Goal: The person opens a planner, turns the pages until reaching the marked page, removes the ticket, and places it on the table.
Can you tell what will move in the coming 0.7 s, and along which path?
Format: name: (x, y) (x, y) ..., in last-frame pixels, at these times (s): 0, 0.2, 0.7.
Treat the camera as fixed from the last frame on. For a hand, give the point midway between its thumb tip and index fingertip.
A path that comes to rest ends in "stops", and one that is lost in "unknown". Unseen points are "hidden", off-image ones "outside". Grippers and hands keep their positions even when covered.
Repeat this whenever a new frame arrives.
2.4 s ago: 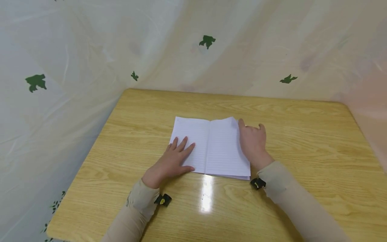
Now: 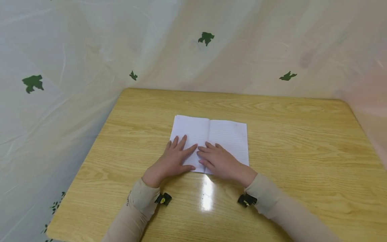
right hand: (199, 156) (208, 143) (233, 129)

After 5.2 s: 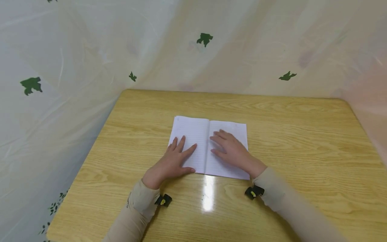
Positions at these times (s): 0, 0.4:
right hand: (212, 144) (230, 127)

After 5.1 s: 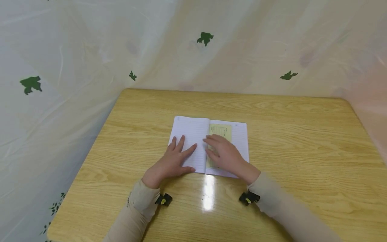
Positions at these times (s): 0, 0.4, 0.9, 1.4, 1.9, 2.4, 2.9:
pale yellow paper ticket: (220, 145) (219, 147) (219, 146) (220, 145) (231, 141) (246, 142) (268, 149)
right hand: (206, 145) (229, 125) (228, 130) (225, 136) (235, 131) (250, 131) (273, 138)

